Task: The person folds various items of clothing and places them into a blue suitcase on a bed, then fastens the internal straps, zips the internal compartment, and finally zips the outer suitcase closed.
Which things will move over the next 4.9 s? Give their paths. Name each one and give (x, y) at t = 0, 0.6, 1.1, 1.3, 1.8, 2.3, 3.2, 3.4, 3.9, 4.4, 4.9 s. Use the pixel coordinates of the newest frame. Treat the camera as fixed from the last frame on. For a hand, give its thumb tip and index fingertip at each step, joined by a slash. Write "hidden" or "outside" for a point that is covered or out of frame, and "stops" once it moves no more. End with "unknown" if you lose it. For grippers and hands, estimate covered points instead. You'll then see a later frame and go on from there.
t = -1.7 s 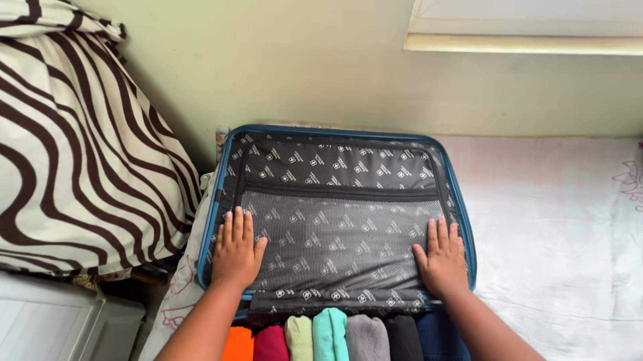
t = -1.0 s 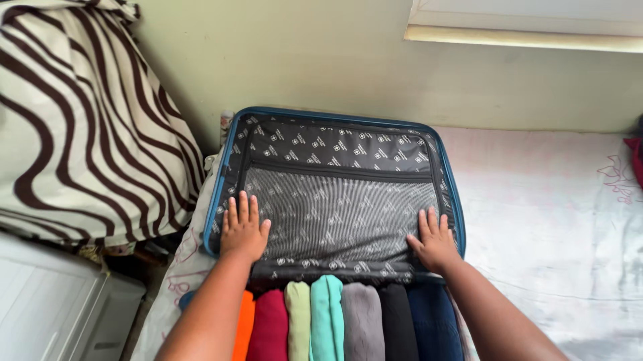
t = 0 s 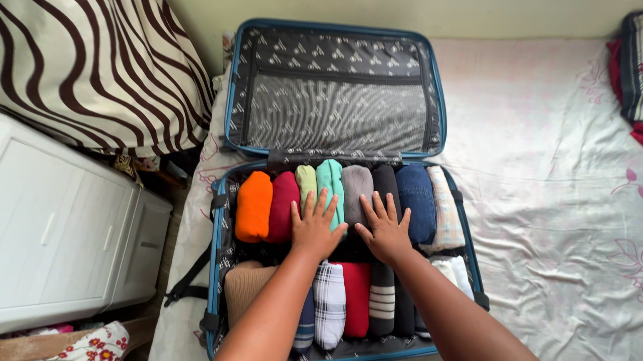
black luggage strap with buckle: (188, 283) (188, 283) (188, 283) (188, 283) (188, 283) (188, 283) (188, 283) (188, 283) (161, 283) (109, 258) (125, 243)
black luggage strap with buckle: (482, 300) (482, 300) (482, 300) (482, 300) (482, 300) (482, 300) (482, 300) (482, 300) (491, 304) (505, 219) (491, 213)
left hand: (344, 225)/(335, 195) (341, 226)/(336, 195) (341, 225)/(335, 193) (342, 227)/(336, 195) (342, 232)/(336, 198) (261, 251)/(238, 217) (203, 280)/(203, 297) (192, 280)/(196, 292) (149, 286)/(148, 292) (90, 267)/(94, 259) (108, 215)/(108, 200)
right hand: (356, 229)/(365, 199) (358, 227)/(365, 196) (359, 229)/(366, 198) (360, 227)/(366, 196) (362, 230)/(366, 200) (383, 232)/(392, 197) (473, 259)/(459, 271) (476, 270)/(459, 276) (482, 307)/(476, 286) (512, 243)/(507, 234) (492, 217)/(496, 217)

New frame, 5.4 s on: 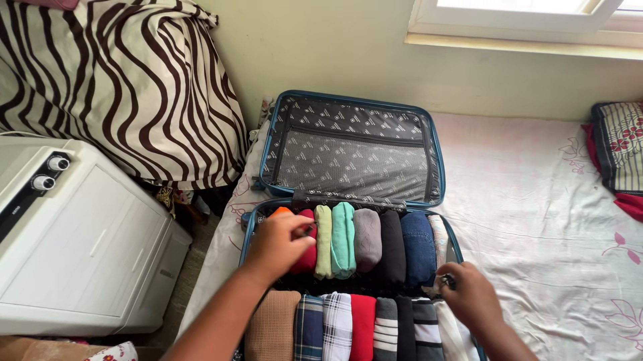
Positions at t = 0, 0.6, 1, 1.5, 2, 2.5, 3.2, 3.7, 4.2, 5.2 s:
black luggage strap with buckle: (302, 232) (316, 248) (305, 255) (302, 251) (308, 251) (308, 251) (306, 254) (322, 259) stops
black luggage strap with buckle: (447, 281) (438, 265) (422, 269) (417, 267) (413, 259) (411, 257) (410, 258) (428, 251) stops
left hand: (311, 241)/(310, 222) (364, 277)/(368, 271) (362, 294)/(359, 280) (346, 295)/(350, 274) (363, 291)/(363, 272) (365, 291)/(364, 271) (366, 294)/(366, 275) (369, 313)/(365, 282) (372, 319)/(361, 277) (446, 315)/(442, 289)
right hand: (442, 282)/(441, 273) (412, 301)/(415, 287) (384, 302)/(390, 287) (387, 303)/(384, 285) (380, 297)/(378, 276) (380, 299)/(374, 272) (372, 301)/(370, 279) (377, 316)/(389, 287) (376, 318)/(390, 286) (448, 288)/(448, 282)

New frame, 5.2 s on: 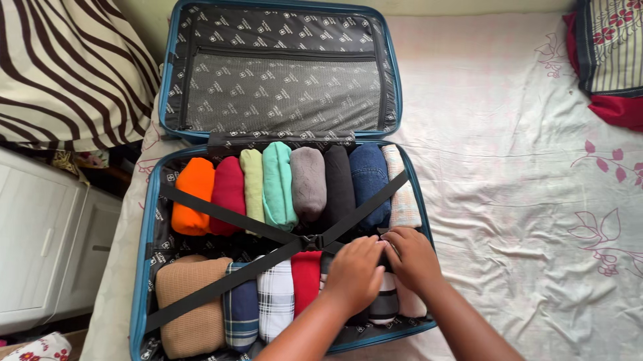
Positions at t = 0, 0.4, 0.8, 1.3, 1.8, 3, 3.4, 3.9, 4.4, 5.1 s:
black zippered divider flap with mesh pocket: (285, 72) (285, 72) (285, 72) (285, 72) (285, 72) (285, 72) (285, 72) (285, 72) (296, 89) (307, 106)
left hand: (382, 271)/(379, 242) (388, 252)/(383, 245) (384, 250)/(380, 244) (385, 236)/(375, 228) (347, 212)/(344, 210) (161, 151)/(156, 143) (185, 161)/(169, 144) (182, 162)/(162, 139) (188, 171)/(162, 137) (184, 168)/(161, 143)
right hand: (387, 240)/(387, 232) (387, 241)/(392, 249) (386, 238)/(389, 233) (387, 237)/(381, 232) (363, 216)/(368, 212) (249, 153)/(244, 141) (201, 143)/(202, 137) (199, 141)/(201, 139) (211, 42)/(216, 42) (275, 21)/(283, 28)

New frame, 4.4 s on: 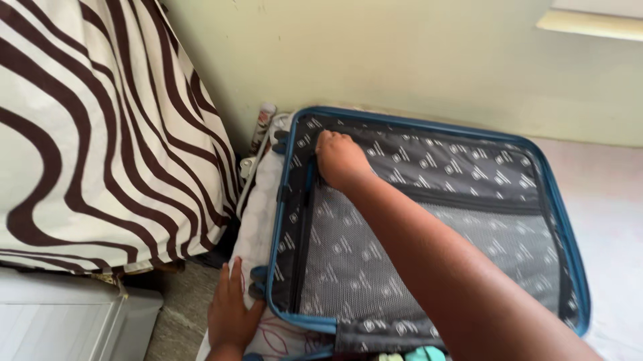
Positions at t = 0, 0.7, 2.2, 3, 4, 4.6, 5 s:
black zippered divider flap with mesh pocket: (427, 226) (414, 225) (408, 218) (408, 218) (423, 354) outside (410, 350)
left hand: (262, 301)/(236, 255) (257, 295)/(231, 257) (239, 284)/(227, 257) (254, 299)/(227, 263) outside/(348, 352) outside outside
right hand: (320, 148)/(324, 146) (394, 124)/(398, 130) (545, 180)/(547, 183) (444, 180)/(450, 144) outside outside outside

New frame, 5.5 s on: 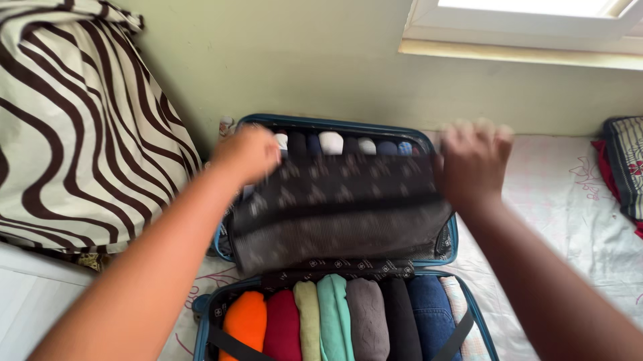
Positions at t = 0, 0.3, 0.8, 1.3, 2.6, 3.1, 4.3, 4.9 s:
black zippered divider flap with mesh pocket: (340, 209) (342, 190) (330, 196) (329, 199) (348, 208) (346, 204) (331, 197) (332, 201)
left hand: (277, 153)/(274, 151) (279, 122)/(269, 115) (249, 221)/(207, 198) (254, 221)/(205, 210) (257, 227)/(209, 218) (256, 227)/(207, 218) (235, 220)/(215, 218) (235, 222)/(216, 226)
right hand: (438, 153)/(445, 137) (454, 160)/(455, 156) (427, 247)/(449, 254) (441, 255)/(447, 257) (322, 130)/(330, 135) (253, 150)/(252, 145) (235, 276)/(240, 269) (304, 301)/(291, 279)

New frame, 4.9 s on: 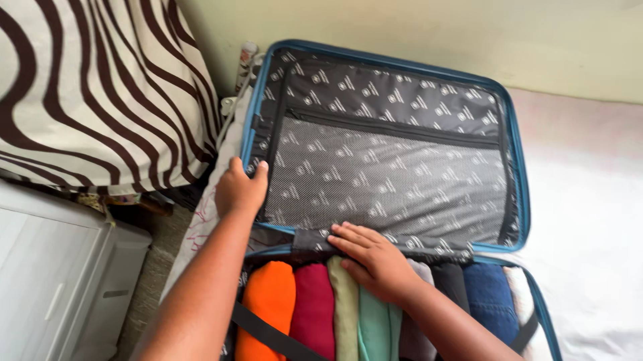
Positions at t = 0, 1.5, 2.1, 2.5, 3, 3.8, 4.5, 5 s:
blue hard-shell suitcase: (387, 221) (387, 221) (378, 163) (382, 156) (411, 181) outside outside outside
black zippered divider flap with mesh pocket: (388, 153) (388, 153) (378, 153) (380, 144) (413, 135) hidden hidden hidden
left hand: (265, 164)/(242, 166) (254, 166)/(231, 168) (253, 166)/(233, 170) (254, 166)/(231, 166) (244, 173)/(229, 175) (96, 356)/(212, 309) outside outside
right hand: (343, 264)/(329, 238) (387, 83)/(396, 62) (389, 82)/(401, 76) (390, 71)/(401, 70) (451, 27)/(464, 23) outside outside outside

